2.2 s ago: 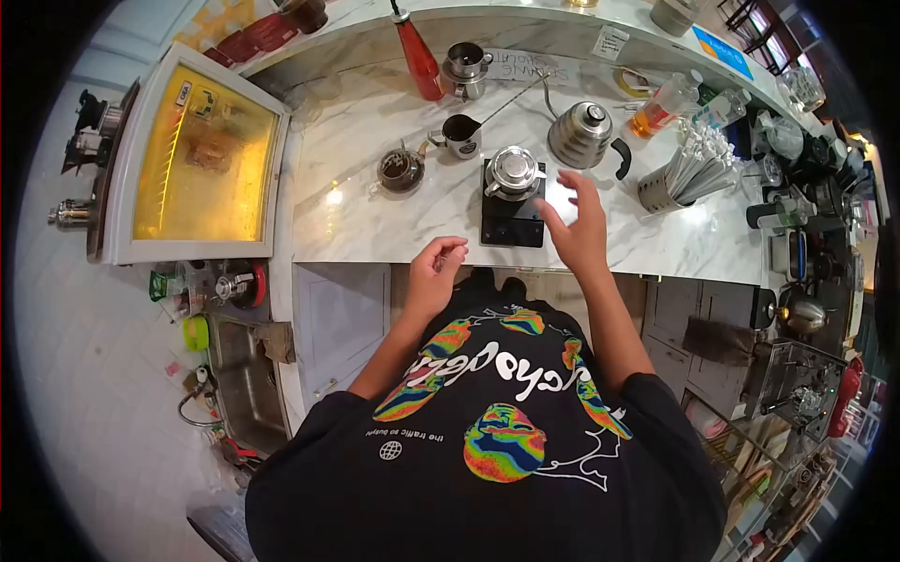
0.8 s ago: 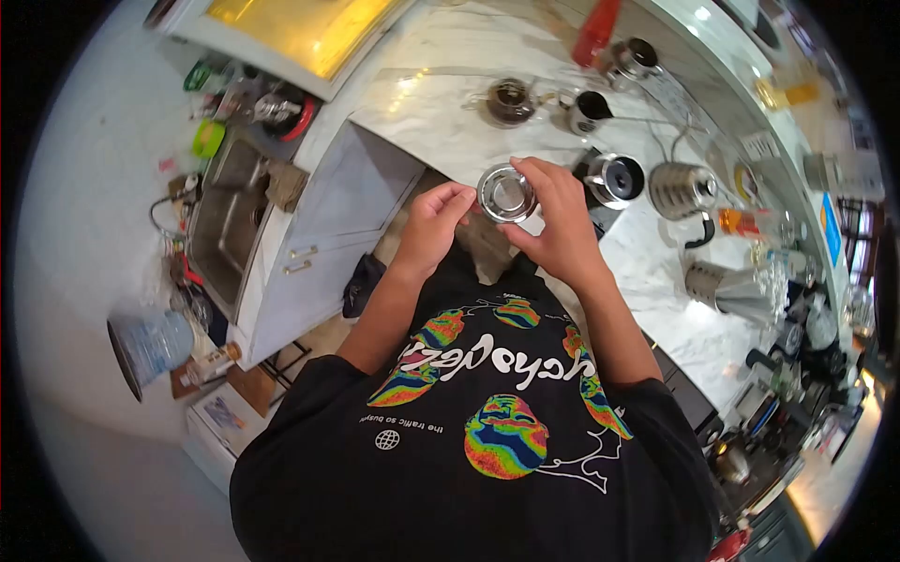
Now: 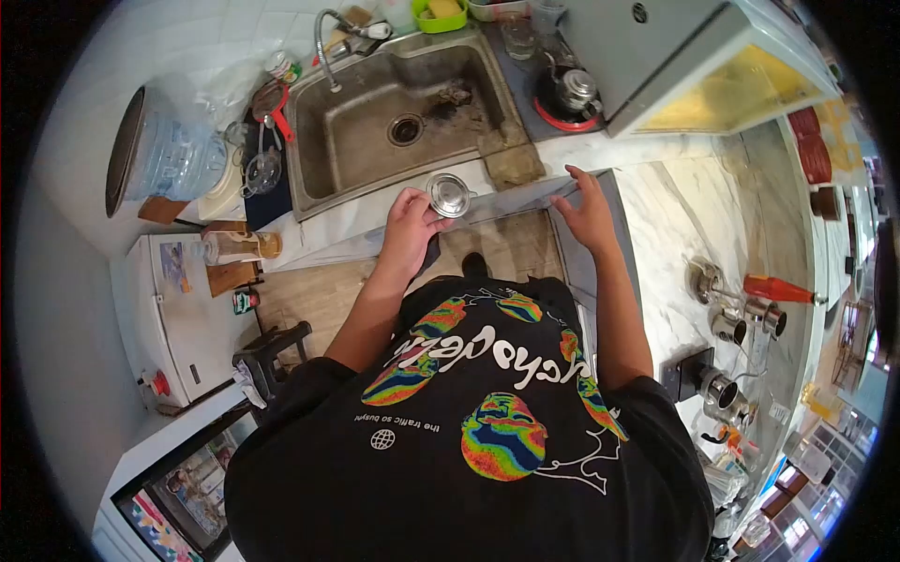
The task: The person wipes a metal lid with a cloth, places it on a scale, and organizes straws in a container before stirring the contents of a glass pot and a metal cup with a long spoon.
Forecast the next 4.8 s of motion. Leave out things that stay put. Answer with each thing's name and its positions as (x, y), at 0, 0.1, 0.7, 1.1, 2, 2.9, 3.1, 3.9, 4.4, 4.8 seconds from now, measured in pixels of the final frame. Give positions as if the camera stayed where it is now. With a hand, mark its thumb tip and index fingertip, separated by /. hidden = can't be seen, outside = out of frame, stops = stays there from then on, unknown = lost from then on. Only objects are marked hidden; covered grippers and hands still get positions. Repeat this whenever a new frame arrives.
round metal lid: (447, 195) (428, 190) (426, 176) (439, 164) (428, 172) (425, 176) (416, 166) (392, 168) (397, 176) (381, 168)
brown cloth: (510, 159) (510, 159) (503, 155) (473, 150) (444, 164) (429, 160) (427, 169) (436, 174) (415, 168) (419, 174)
left hand: (425, 194)/(427, 197) (407, 191)/(409, 193) (412, 179)/(413, 181) (431, 168)/(433, 171) (416, 168)/(419, 172) (414, 169)/(415, 174) (404, 168)/(406, 171) (377, 171)/(380, 172) (387, 176)/(389, 181) (370, 173)/(373, 178)
right hand: (554, 201)/(568, 167) (538, 182)/(549, 153) (514, 165)/(525, 153) (476, 158)/(485, 143) (468, 186)/(434, 150) (449, 171)/(420, 153) (455, 191)/(415, 176) (463, 196)/(428, 177) (430, 180)/(393, 158) (444, 186)/(401, 166)

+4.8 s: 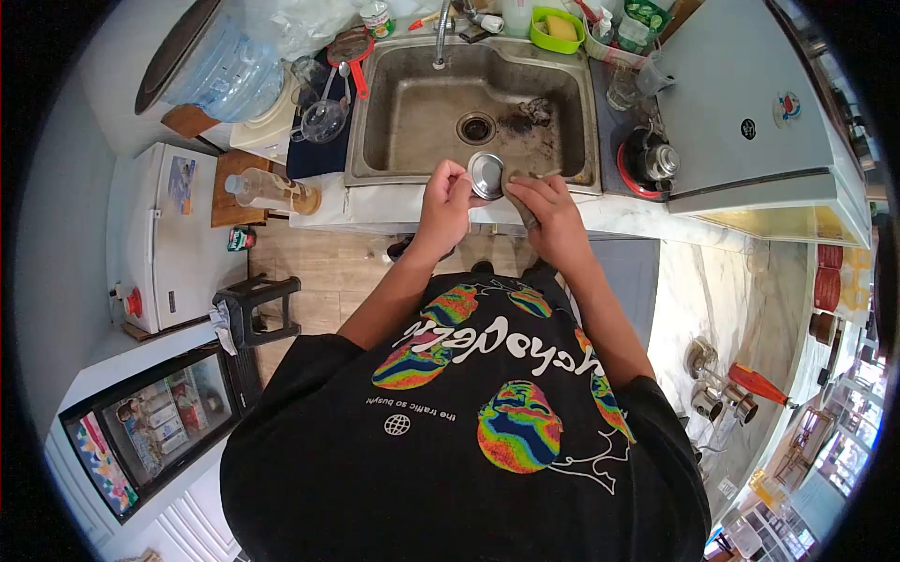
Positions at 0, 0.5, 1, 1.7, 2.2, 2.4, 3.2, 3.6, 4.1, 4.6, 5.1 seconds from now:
round metal lid: (487, 176) (497, 193) (500, 192) (497, 166) (494, 169) (502, 173) (495, 181) (501, 178) (507, 180) (508, 192) (509, 207)
brown cloth: (523, 198) (520, 189) (532, 191) (503, 195) (515, 191) (544, 204) (522, 184) (532, 185) (551, 192) (535, 184) (529, 205)
left hand: (468, 174)/(469, 180) (492, 195)/(486, 193) (485, 192)/(480, 195) (479, 174)/(480, 181) (472, 176)/(474, 180) (476, 176)/(478, 181) (488, 188)/(483, 193) (483, 187)/(480, 191) (488, 186)/(486, 190) (500, 198)/(496, 201) (494, 213)/(492, 217)
right hand: (540, 217)/(510, 184) (526, 199)/(505, 166) (543, 203)/(520, 169) (515, 231)/(494, 193) (526, 233)/(508, 199) (553, 220)/(536, 186) (530, 215)/(507, 178) (539, 208)/(523, 167) (551, 214)/(538, 171) (536, 230)/(515, 193) (544, 225)/(525, 189)

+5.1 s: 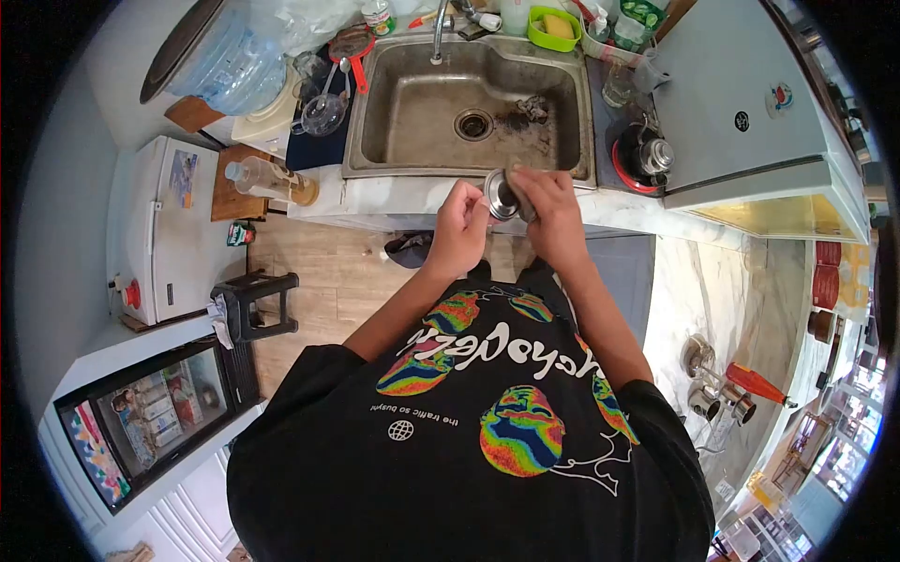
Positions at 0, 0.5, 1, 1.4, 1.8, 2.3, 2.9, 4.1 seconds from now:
round metal lid: (501, 194) (487, 183) (480, 181) (489, 191) (494, 201) (557, 240) (626, 411) (689, 459)
brown cloth: (522, 195) (512, 186) (582, 162) (567, 178) (563, 194) stops
left hand: (486, 199)/(483, 203) (472, 188)/(474, 193) (454, 186)/(457, 191) (466, 191)/(470, 195) (471, 201)/(476, 208) (530, 228)/(534, 235) (623, 391)/(620, 396) (633, 426)/(631, 421)
right hand: (536, 212)/(516, 175) (526, 223)/(505, 188) (588, 183)/(583, 149) (560, 215)/(551, 183) (556, 236)/(563, 196) (588, 251)/(583, 252) (628, 427)/(619, 426) (681, 472)/(671, 469)

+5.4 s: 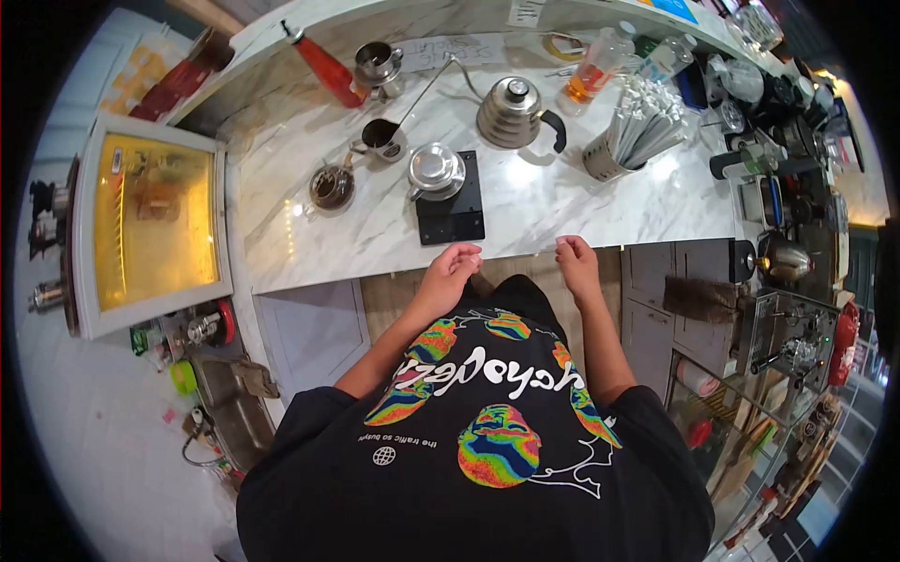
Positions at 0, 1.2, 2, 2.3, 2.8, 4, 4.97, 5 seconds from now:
syrup bottle with blue label: (661, 63) (661, 63) (661, 63) (661, 66) (684, 74) stops
paper-wrapped straw: hidden (669, 104) (734, 104) (760, 125) (772, 131) (759, 125) (740, 132) (738, 132)
paper-wrapped straw: hidden hidden hidden hidden hidden (654, 115) (681, 175) (678, 174)
left hand: (474, 257)/(480, 252) (661, 176)/(652, 173) (651, 103)/(631, 84) (644, 83)/(634, 63) (659, 99)/(659, 84) (643, 111)/(642, 108) (679, 174)/(680, 171) (677, 173)/(677, 171)
right hand: (558, 239)/(555, 242) (673, 110)/(671, 100) (732, 105)/(733, 99) (760, 129)/(762, 122) (773, 135)/(775, 130) (759, 128)/(761, 123) (749, 130)/(748, 125) (746, 131)/(745, 126)

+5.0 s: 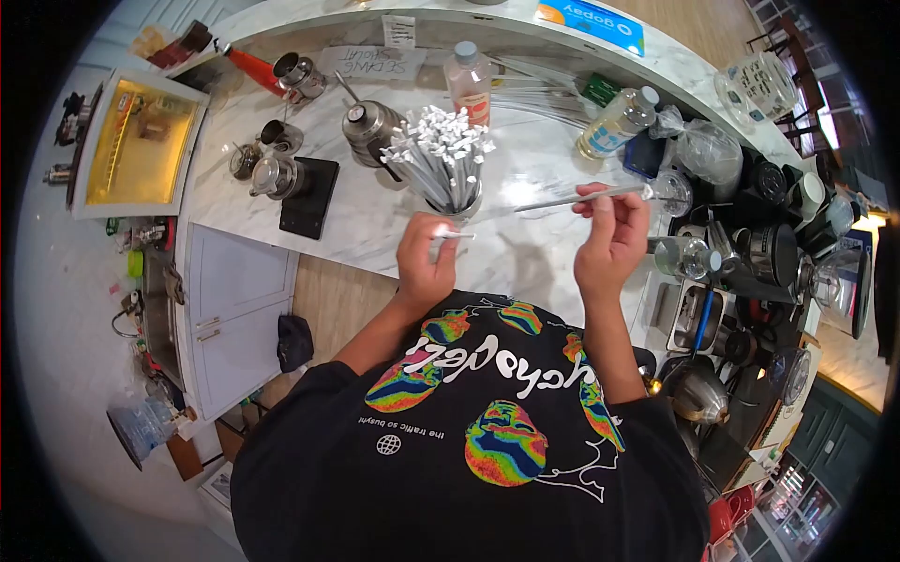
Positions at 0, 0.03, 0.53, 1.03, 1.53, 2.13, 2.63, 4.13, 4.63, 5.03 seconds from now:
metal container of wrapped straws: (446, 169) (446, 169) (446, 169) (441, 172) (495, 170) (543, 172) (548, 169) (594, 195) (619, 214) (619, 214)
paper-wrapped straw: (582, 198) (572, 197) (479, 181) hidden hidden hidden hidden hidden hidden hidden
paper-wrapped straw: (451, 235) (440, 232) (421, 189) hidden hidden hidden hidden hidden hidden hidden
left hand: (451, 234)/(448, 230) (440, 231)/(437, 229) (425, 190)/(421, 189) (421, 191)/(394, 149) (489, 157)/(482, 139) (546, 160)/(542, 140) (542, 162)/(528, 123) (561, 204)/(556, 180) (492, 187)/(486, 167) (486, 109)/(446, 70)
right hand: (602, 199)/(607, 192) (591, 198)/(595, 191) (487, 180)/(491, 172) (457, 212)/(502, 146) (506, 187)/(516, 167) (555, 184)/(573, 159) (568, 180)/(590, 151) (621, 234)/(647, 213) (595, 271)/(623, 264) (534, 163)/(543, 156)

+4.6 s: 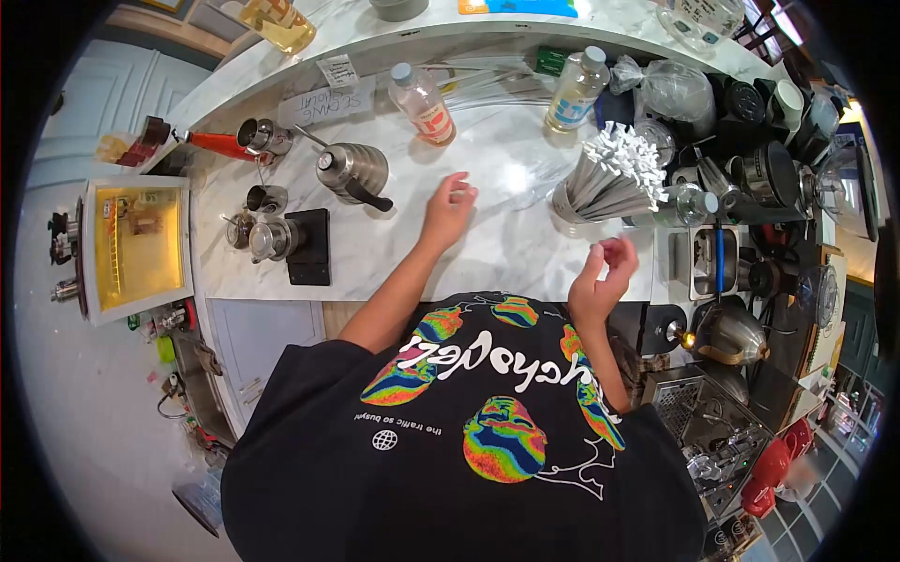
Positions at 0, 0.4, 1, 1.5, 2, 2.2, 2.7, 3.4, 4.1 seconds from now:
syrup bottle with red label: (422, 105) (419, 100) (377, 104) stops
paper-wrapped straw: hidden hidden (460, 106) (474, 156) (503, 186) (495, 205) (499, 242) (675, 247) (632, 213)
paper-wrapped straw: hidden hidden hidden hidden (487, 171) (492, 156) (481, 200) (479, 219) (592, 174)
left hand: (475, 192)/(463, 173) (443, 119)/(393, 94) (401, 108)/(358, 91) (412, 167)/(373, 136) (469, 196)/(466, 184) (461, 191)/(458, 185) (429, 216)/(428, 211) (412, 233)/(404, 200) (578, 174)/(600, 137)
right hand: (593, 247)/(619, 232) (505, 158)/(512, 147) (487, 113)/(487, 97) (494, 151)/(493, 141) (502, 191)/(503, 179) (505, 205)/(505, 193) (512, 252)/(516, 244) (648, 240)/(660, 228) (629, 215)/(634, 208)

